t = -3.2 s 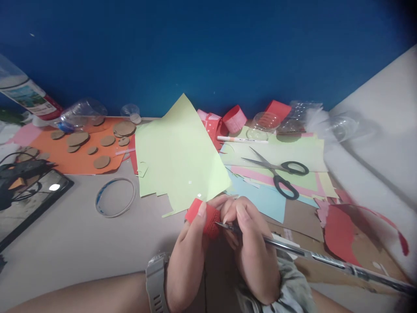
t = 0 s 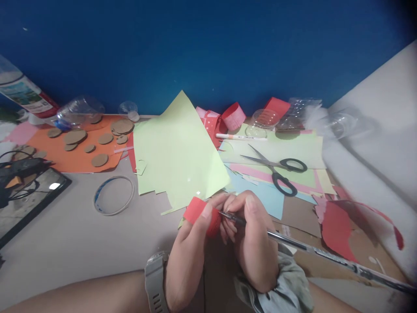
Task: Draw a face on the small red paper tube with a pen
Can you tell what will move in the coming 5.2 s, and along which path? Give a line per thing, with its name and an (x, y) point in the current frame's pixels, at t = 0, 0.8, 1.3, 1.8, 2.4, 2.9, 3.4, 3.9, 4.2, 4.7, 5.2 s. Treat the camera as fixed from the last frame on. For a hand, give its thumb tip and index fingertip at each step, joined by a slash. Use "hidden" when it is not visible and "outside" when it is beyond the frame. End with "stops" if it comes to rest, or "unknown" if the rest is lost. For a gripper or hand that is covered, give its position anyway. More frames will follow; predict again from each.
clear pen with black grip: (308, 248) (305, 254) (303, 254) (301, 251) (298, 250) (296, 249) (293, 249) (294, 249) (292, 250) stops
right hand: (246, 190)/(230, 218) (239, 189)/(229, 215) (237, 189)/(229, 216) (238, 188)/(229, 217) (239, 189)/(229, 218) (236, 191)/(228, 220) (237, 194)/(227, 222) (237, 192)/(228, 221) (235, 193)/(227, 222) (234, 197)/(225, 222) (231, 198)/(224, 225)

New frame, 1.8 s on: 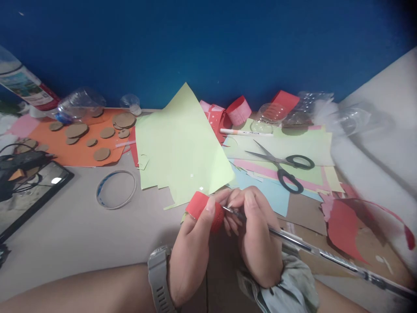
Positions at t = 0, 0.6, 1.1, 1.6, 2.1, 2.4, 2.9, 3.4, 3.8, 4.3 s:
clear pen with black grip: (310, 249) (307, 247) (305, 246) (302, 247) (303, 246) (300, 247) (301, 249) (299, 250) stops
left hand: (215, 191)/(236, 194) (216, 192)/(237, 194) (216, 191)/(236, 193) (216, 192)/(236, 194) (215, 192)/(237, 196) (214, 192)/(237, 198) (215, 190)/(236, 194) (214, 190)/(236, 199) (214, 190)/(237, 198) (214, 190)/(234, 207)
right hand: (244, 183)/(234, 213) (245, 185)/(233, 214) (242, 187)/(232, 216) (242, 190)/(231, 218) (243, 188)/(232, 217) (241, 189)/(231, 218) (239, 193)/(229, 218) (236, 194)/(229, 221) stops

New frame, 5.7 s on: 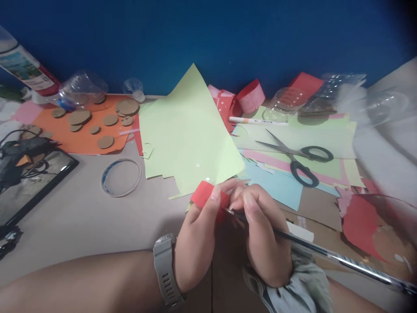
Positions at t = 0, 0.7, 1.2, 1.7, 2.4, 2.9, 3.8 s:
clear pen with black grip: (312, 247) (310, 261) (312, 265) (310, 263) (308, 268) (307, 265) (305, 271)
right hand: (241, 189)/(237, 217) (239, 200)/(233, 229) (241, 202)/(233, 224) (240, 198)/(233, 226) (234, 201)/(230, 229) (232, 200)/(229, 228) (227, 205)/(230, 233)

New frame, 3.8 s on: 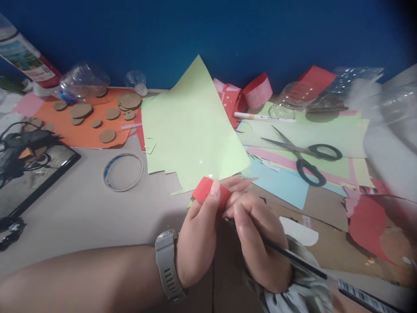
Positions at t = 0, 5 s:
clear pen with black grip: (313, 270) (345, 249)
right hand: (231, 202)/(234, 230) (258, 168)/(241, 201)

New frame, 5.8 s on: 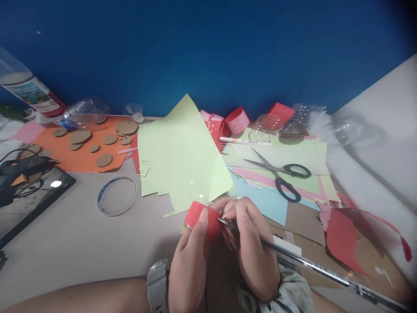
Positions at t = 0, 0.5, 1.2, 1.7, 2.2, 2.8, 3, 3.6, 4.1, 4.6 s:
clear pen with black grip: (305, 262) (303, 261) (302, 259) (301, 262) (300, 261) (298, 259) (297, 264) (294, 266) (291, 263) (290, 270)
left hand: (211, 199)/(225, 204) (208, 203)/(221, 205) (207, 204)/(222, 216) (207, 202)/(226, 216) (210, 202)/(229, 218) (210, 201)/(228, 214) (207, 201)/(226, 216) (208, 201)/(226, 216) (207, 201)/(225, 223) (208, 203)/(230, 211)
right hand: (235, 194)/(227, 225) (236, 198)/(226, 226) (235, 199)/(228, 227) (233, 204)/(225, 231) (234, 204)/(225, 231) (232, 207)/(226, 235) (230, 207)/(227, 237) (230, 209)/(228, 239) (229, 207)/(227, 241) (227, 213)/(225, 243)

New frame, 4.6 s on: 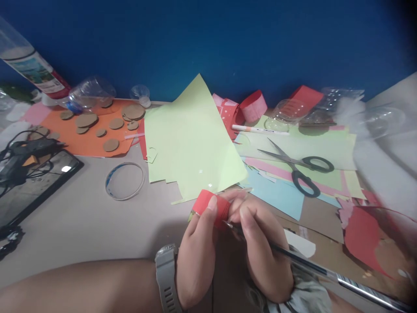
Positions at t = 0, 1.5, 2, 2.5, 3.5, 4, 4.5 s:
clear pen with black grip: (313, 266) (315, 268) (313, 271) (313, 272) (310, 274) (309, 275) (325, 277)
right hand: (240, 203)/(236, 233) (240, 206)/(234, 234) (240, 205)/(233, 235) (232, 207)/(232, 239) (232, 207)/(230, 240) (235, 208)/(233, 240) (256, 215)/(231, 236)

